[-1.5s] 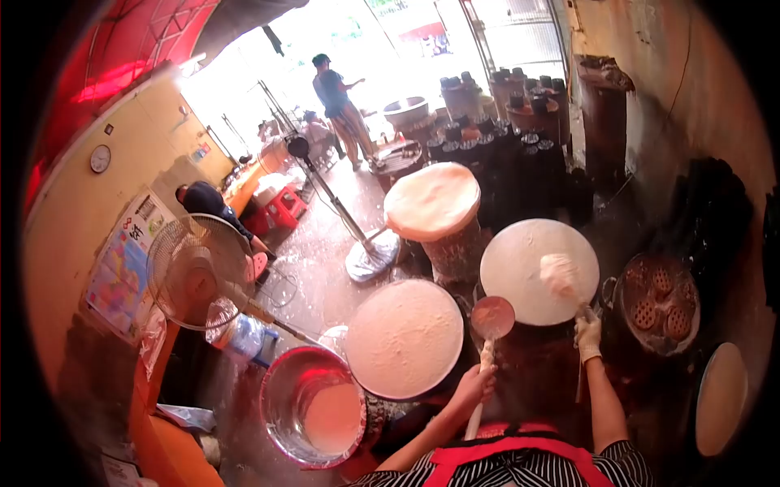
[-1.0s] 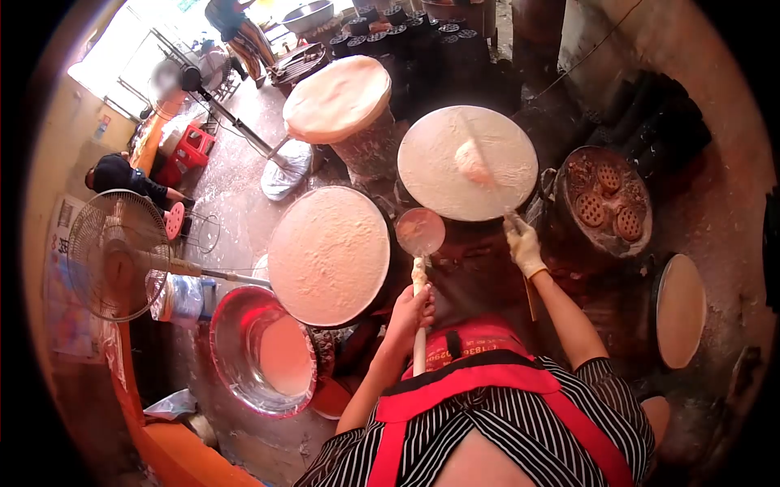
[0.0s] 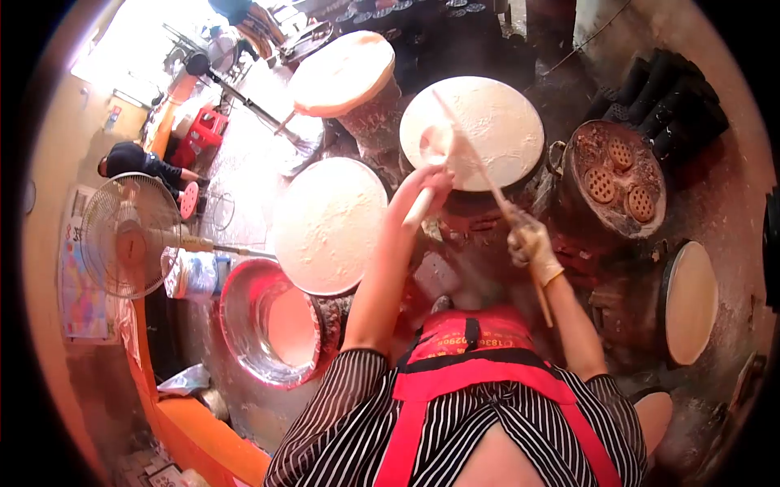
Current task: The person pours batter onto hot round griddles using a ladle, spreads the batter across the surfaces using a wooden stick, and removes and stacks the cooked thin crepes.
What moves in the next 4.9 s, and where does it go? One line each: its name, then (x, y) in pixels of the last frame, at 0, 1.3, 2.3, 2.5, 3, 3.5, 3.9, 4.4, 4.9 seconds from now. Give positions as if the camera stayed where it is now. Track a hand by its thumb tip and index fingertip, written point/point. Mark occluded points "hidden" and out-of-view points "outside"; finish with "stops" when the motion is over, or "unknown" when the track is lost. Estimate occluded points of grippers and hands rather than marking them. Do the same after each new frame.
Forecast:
metal ladle with pale handle: (430, 170) (548, 280) (693, 261) (706, 287) (713, 360) (719, 389) (718, 362) (735, 309) (703, 251)
long wooden spreading stick: (497, 195) (639, 304) hidden hidden outside outside (655, 455) (682, 366) (682, 354)
thin round crepe: (691, 303) (691, 303) (718, 312) hidden outside outside outside stops
left hand: (439, 166)/(445, 169) (541, 286)/(545, 294) (690, 264)/(689, 272) (703, 290)/(701, 297) (718, 350)/(713, 362) (721, 392)/(719, 385) (713, 365)/(710, 363) (727, 300)/(730, 300) (702, 269)/(700, 271)
right hand: (514, 218)/(507, 208) (619, 353)/(621, 352) (736, 345)/(730, 350) unknown

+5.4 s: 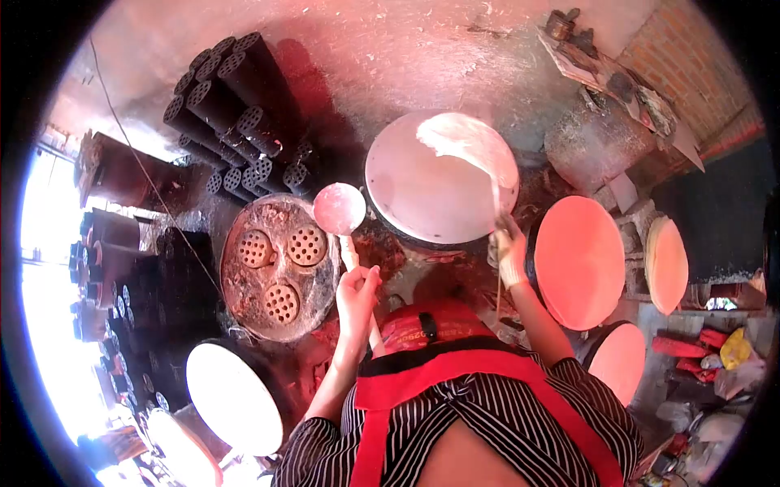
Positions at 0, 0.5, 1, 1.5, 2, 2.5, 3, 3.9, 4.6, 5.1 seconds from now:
metal ladle with pale handle: (350, 256) (368, 281) (376, 295) (392, 305) (416, 331) (396, 306) (306, 372) (348, 371) (429, 348) (429, 335)
long wooden spreading stick: (497, 209) (492, 201) (504, 193) (505, 170) (491, 175) (485, 219) (384, 242) (430, 284) (523, 235) (489, 232)
left hand: (376, 269)/(377, 285) (386, 286)/(399, 297) (387, 300)/(405, 296) (413, 308)/(421, 304) (439, 333)/(443, 327) (409, 320)/(420, 320) (328, 387)/(336, 383) (363, 388)/(378, 387) (432, 360)/(433, 345) (433, 348)/(441, 346)
right hand: (490, 227)/(491, 210) (500, 208)/(493, 204) (520, 202)/(509, 194) (521, 178)/(511, 174) (514, 180)/(503, 180) (511, 249)/(503, 236) (390, 260)/(387, 244) (443, 304)/(440, 288) (533, 253)/(525, 252) (488, 251)/(492, 236)

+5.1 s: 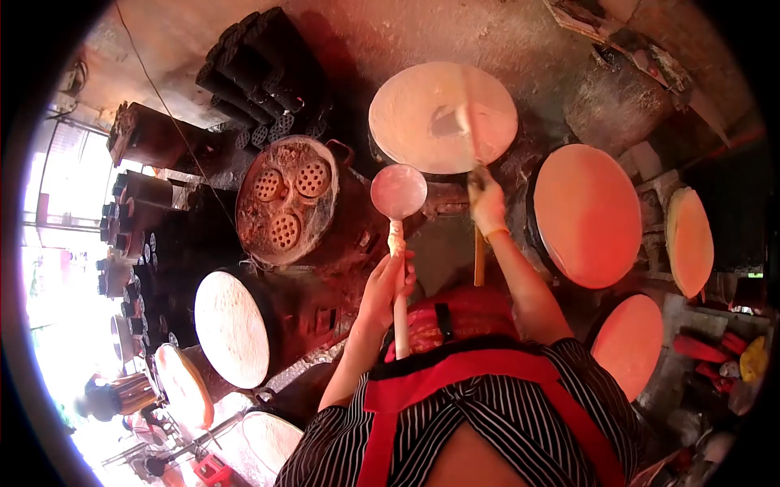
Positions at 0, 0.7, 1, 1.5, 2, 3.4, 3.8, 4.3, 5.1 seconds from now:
metal ladle with pale handle: (396, 240) (380, 248) (376, 251) (381, 250) (400, 164) (455, 298) (469, 256) (502, 250) (516, 413)
long wooden spreading stick: (475, 158) (473, 170) (459, 172) (489, 154) (473, 195) (544, 240) (605, 197) (742, 283) (715, 313)
thin round crepe: (586, 215) (586, 215) (586, 215) (586, 215) (586, 215) (586, 215) (602, 200) (717, 212) (697, 247)
left hand: (398, 252)/(410, 256) (386, 261)/(391, 261) (381, 264)/(387, 262) (386, 261)/(392, 260) (410, 166)/(411, 175) (450, 300)/(462, 301) (465, 261)/(475, 263) (497, 258)/(503, 261) (503, 430)/(517, 425)
right hand: (475, 176)/(480, 163) (483, 202)/(484, 184) (468, 194)/(474, 177) (488, 179)/(490, 165) (484, 233)/(482, 222) (565, 278)/(574, 260) (615, 234)/(614, 235) (739, 272)/(735, 271) (703, 302)/(700, 296)

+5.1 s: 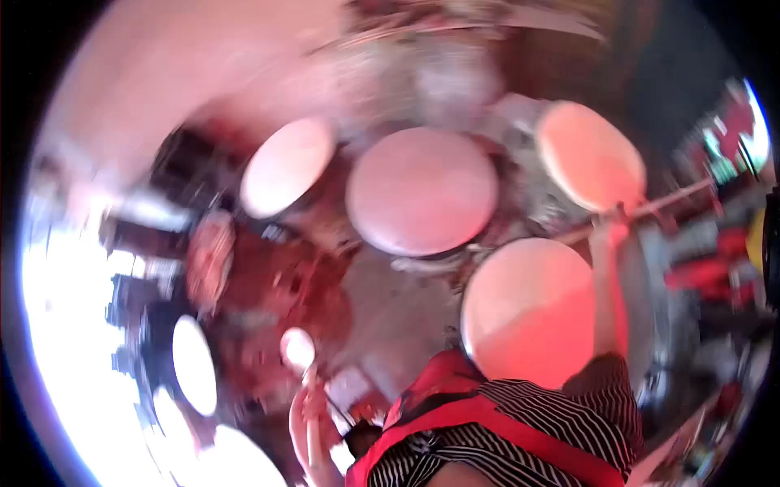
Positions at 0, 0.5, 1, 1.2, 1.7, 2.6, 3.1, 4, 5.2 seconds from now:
metal ladle with pale handle: (310, 377) outside outside outside outside outside outside outside (449, 207)
long wooden spreading stick: (646, 209) (284, 429) outside outside outside outside outside (321, 464) (481, 260)
left hand: (301, 393)/(312, 389) outside outside outside outside outside outside outside (452, 219)/(447, 211)
right hand: (617, 207)/(612, 203) (316, 418)/(305, 419) outside outside outside outside outside (356, 447)/(340, 451) (481, 301)/(488, 280)

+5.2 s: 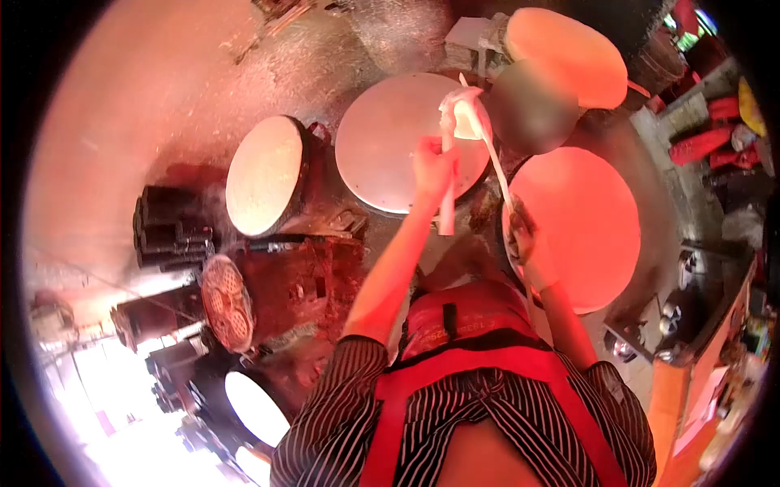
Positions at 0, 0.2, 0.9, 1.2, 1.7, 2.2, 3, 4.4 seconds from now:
metal ladle with pale handle: (448, 140) (444, 126) (295, 206) (286, 230) (293, 251) (312, 273) (338, 319) (280, 358)
long wooden spreading stick: (501, 183) (495, 191) (421, 171) (406, 168) (405, 146) (421, 155) (461, 139) (331, 185)
left hand: (456, 151)/(449, 145) (449, 135)/(450, 137) (310, 220)/(311, 230) (300, 247)/(305, 245) (308, 265)/(313, 264) (333, 281)/(334, 279) (361, 326)/(359, 319) (292, 370)/(298, 363)
right hand: (517, 224)/(515, 200) (495, 239)/(502, 208) (411, 182)/(425, 171) (408, 188)/(414, 174) (401, 163)/(404, 155) (427, 171)/(426, 160) (473, 145)/(464, 146) (326, 194)/(333, 183)

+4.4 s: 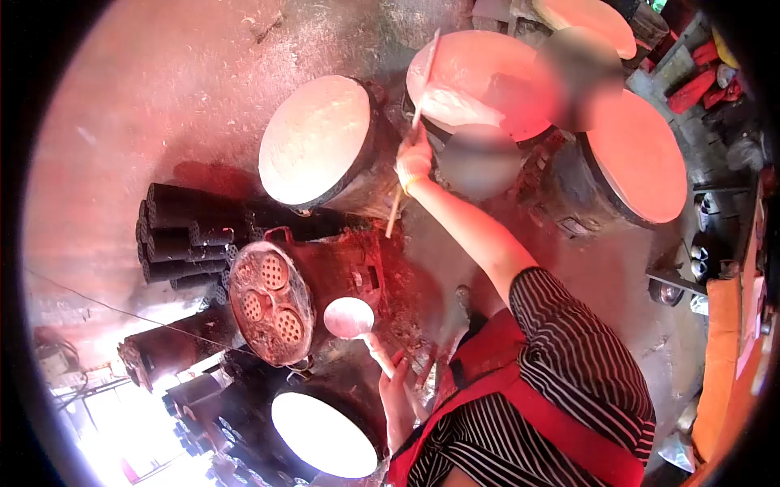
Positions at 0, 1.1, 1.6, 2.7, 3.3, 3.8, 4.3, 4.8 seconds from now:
metal ladle with pale handle: (378, 352) (469, 278) (514, 245) (505, 190) (501, 122) (452, 235) (540, 256) (642, 255)
long wooden spreading stick: (416, 124) (509, 159) (559, 105) (560, 127) (568, 146) (570, 151) (681, 123) (673, 131)
left hand: (403, 362)/(404, 352) (496, 293)/(491, 282) (540, 258)/(532, 253) (511, 198)/(515, 203) (507, 124)/(513, 129) (464, 239)/(461, 245) (537, 268)/(548, 264) (638, 270)/(649, 259)
right hand: (411, 134)/(417, 123) (535, 174)/(527, 164) (561, 117)/(553, 112) (579, 146)/(569, 137) (579, 154)/(568, 146) (574, 205)/(575, 180) (681, 151)/(677, 151) (675, 147)/(670, 140)

